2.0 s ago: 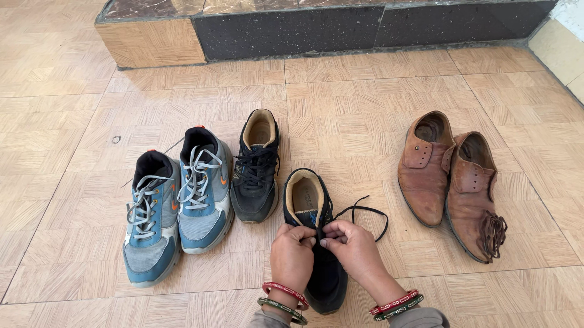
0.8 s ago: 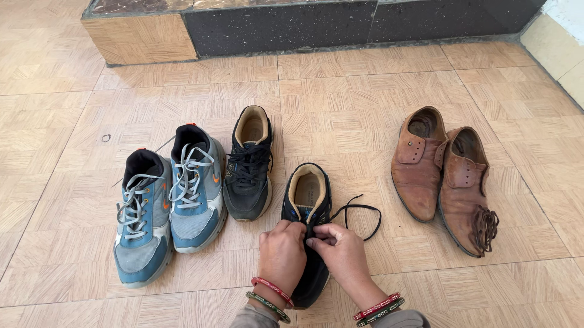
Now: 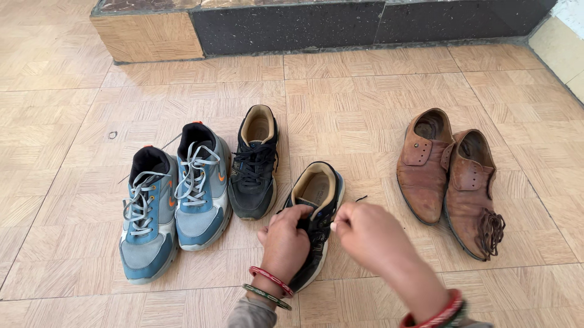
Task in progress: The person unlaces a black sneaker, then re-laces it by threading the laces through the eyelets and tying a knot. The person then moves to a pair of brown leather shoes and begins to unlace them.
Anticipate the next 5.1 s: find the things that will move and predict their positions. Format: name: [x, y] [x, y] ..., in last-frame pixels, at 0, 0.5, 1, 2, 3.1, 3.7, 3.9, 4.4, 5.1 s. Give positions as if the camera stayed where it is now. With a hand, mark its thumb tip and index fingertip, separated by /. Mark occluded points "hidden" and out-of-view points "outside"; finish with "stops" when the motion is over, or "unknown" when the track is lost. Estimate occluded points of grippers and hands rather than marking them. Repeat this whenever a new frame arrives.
black sneaker with tan lining: [310, 226] [313, 245] [306, 241] [302, 231] [302, 231] [299, 227] [300, 227] stops
black shoelace: [324, 230] [334, 186] [330, 189] [300, 208] [320, 144] [263, 244] [276, 249] [304, 228] [305, 228]
left hand: [297, 232]/[310, 213] [343, 199]/[336, 200] [354, 138]/[356, 133] [257, 147]/[262, 147] [287, 122]/[317, 117] [176, 169]/[180, 167] [234, 178]/[238, 183] [300, 232]/[300, 233] [298, 236]/[293, 216]
right hand: [335, 224]/[343, 228] [381, 154]/[373, 153] [283, 277]/[325, 228] [372, 193]/[368, 198] [333, 165]/[327, 175] [293, 263]/[295, 261] [298, 243]/[297, 230] [317, 216]/[308, 223] [314, 234]/[312, 235]

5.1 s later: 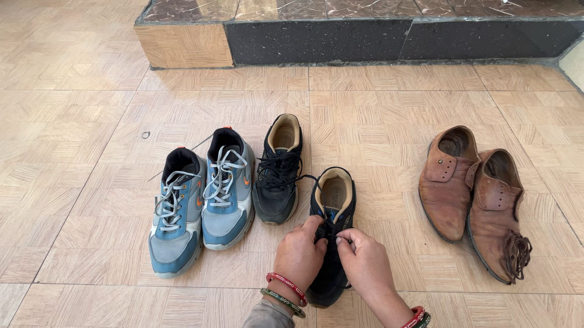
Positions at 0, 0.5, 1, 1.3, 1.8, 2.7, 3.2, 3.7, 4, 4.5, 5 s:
black sneaker with tan lining: [330, 235] [330, 239] [330, 238] [331, 245] [332, 250] [329, 250] [330, 250] [332, 249] [327, 247] [332, 244] [333, 240]
black shoelace: [330, 235] [330, 239] [330, 238] [331, 231] [331, 235] [326, 239] [326, 239] [324, 239] [322, 239] [329, 239] [319, 228]
left hand: [323, 242]/[319, 223] [325, 244]/[317, 231] [325, 246]/[319, 236] [326, 251]/[322, 247] [329, 260]/[321, 250] [325, 250]/[315, 254] [316, 246]/[315, 249] [319, 249]/[320, 243] [313, 245]/[313, 246] [303, 229]/[305, 235] [272, 183]/[276, 187]
right hand: [339, 242]/[337, 243] [336, 245]/[337, 252] [335, 245]/[338, 253] [338, 237]/[340, 242] [331, 243]/[339, 247] [335, 250]/[339, 252] [329, 247]/[330, 251] [326, 245]/[328, 248] [323, 267]/[331, 239] [321, 322]/[357, 266] [330, 300]/[365, 256]

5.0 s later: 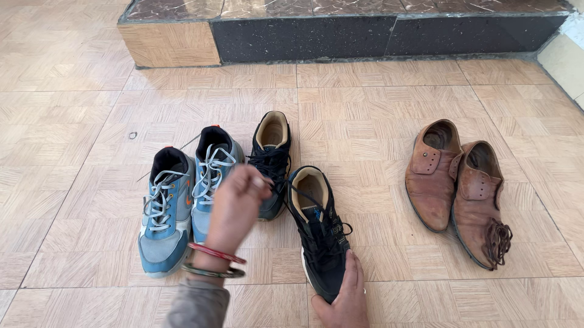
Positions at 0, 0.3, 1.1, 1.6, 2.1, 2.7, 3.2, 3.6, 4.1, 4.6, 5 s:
black sneaker with tan lining: [321, 235] [324, 232] [322, 225] [328, 227] [334, 232] [335, 229] [340, 223] stops
black shoelace: [306, 223] [273, 213] [291, 218] [304, 211] [314, 214] [314, 220] [323, 212] [320, 213] [328, 209] [325, 201] [335, 182]
left hand: [258, 180]/[263, 184] [160, 154]/[158, 150] [245, 191]/[243, 193] [308, 226]/[302, 204] [304, 227]/[311, 220] [322, 249]/[308, 220] [319, 218]/[318, 225] [303, 211]/[306, 216] [322, 208]/[316, 211] [319, 209]/[319, 202] [315, 176]/[323, 176]
right hand: [320, 294]/[353, 250] [316, 291]/[355, 246] [304, 278]/[345, 244] [300, 279]/[353, 246] [338, 236]/[352, 217] [338, 233]/[351, 214] [338, 215]/[344, 218] [346, 218]/[349, 223] [346, 209]/[347, 197] [335, 229]/[335, 209] [361, 175]/[349, 175]

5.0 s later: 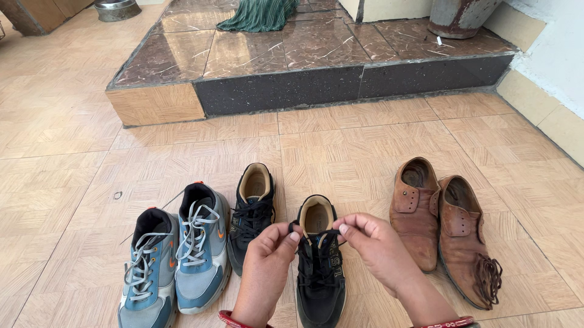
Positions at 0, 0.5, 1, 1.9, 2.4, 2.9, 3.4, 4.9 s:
black sneaker with tan lining: [319, 262] [319, 262] [321, 259] [325, 274] [325, 274] [325, 274] [325, 274] [326, 267]
black shoelace: [318, 237] [309, 252] [314, 262] [321, 261] [323, 265] [327, 270] [323, 265] [314, 264]
left hand: [297, 234]/[305, 232] [296, 228]/[295, 226] [320, 282]/[306, 270] [222, 208]/[235, 212] [152, 190]/[164, 173] [235, 195]/[251, 200] [298, 252]/[300, 249] [320, 272]/[313, 262]
right hand: [342, 227]/[332, 227] [329, 261]/[318, 251] [332, 291]/[327, 278] [414, 200]/[396, 190] [493, 162]/[503, 126] [377, 210]/[361, 204] [342, 256]/[339, 256] [324, 256]/[327, 256]

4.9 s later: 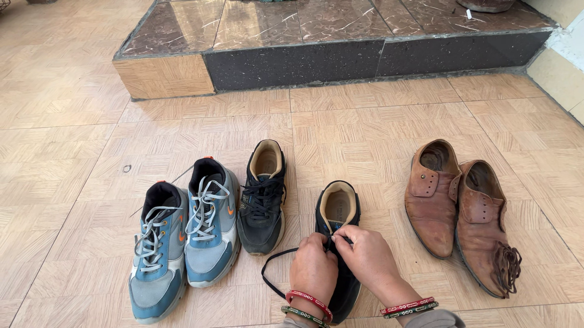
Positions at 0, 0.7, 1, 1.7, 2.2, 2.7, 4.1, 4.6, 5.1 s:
black sneaker with tan lining: [338, 248] [339, 253] [339, 254] [339, 254] [345, 254] [347, 249] [343, 260] stops
black shoelace: [324, 244] [328, 247] [328, 247] [333, 247] [334, 250] [307, 265] [331, 257] stops
left hand: [330, 253]/[323, 242] [328, 244]/[323, 248] [326, 244]/[323, 243] [332, 249]/[327, 249] [333, 245]/[337, 251] [245, 211]/[251, 214] [320, 250]/[317, 252] [325, 254]/[322, 253] [323, 257]/[319, 255]
right hand: [335, 237]/[338, 237] [337, 242]/[340, 242] [337, 241]/[338, 243] [344, 239]/[345, 239] [339, 254]/[343, 253] [322, 288]/[326, 282] [341, 256]/[336, 248] [338, 256]/[335, 247] [335, 254]/[332, 247]

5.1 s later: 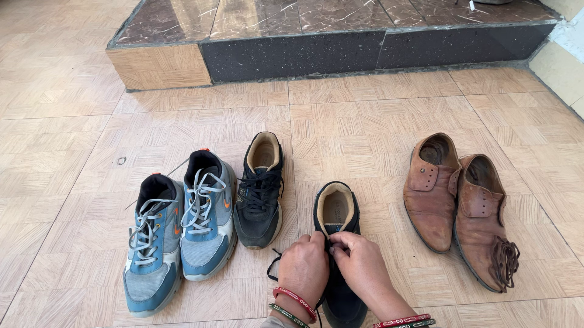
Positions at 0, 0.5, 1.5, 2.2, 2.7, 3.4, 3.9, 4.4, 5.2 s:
black sneaker with tan lining: [339, 253] [339, 254] [337, 256] [339, 257] [338, 258] [338, 258] [329, 264] [323, 269] [326, 281]
black shoelace: [328, 251] [327, 250] [325, 252] [332, 253] [333, 252] [278, 272] [330, 288] [321, 258] [321, 277]
left hand: [321, 251]/[317, 248] [322, 248]/[318, 247] [314, 247]/[316, 244] [320, 247]/[320, 247] [324, 245]/[319, 239] [329, 252]/[328, 250] [339, 239]/[342, 238] [320, 186]/[323, 192] [293, 270]/[293, 261]
right hand: [334, 248]/[331, 240] [333, 249]/[330, 239] [331, 248]/[329, 236] [349, 239]/[342, 230] [344, 239]/[341, 233] [348, 243]/[348, 226] [344, 261]/[352, 237] [295, 306]/[345, 253] [339, 267]/[332, 256]

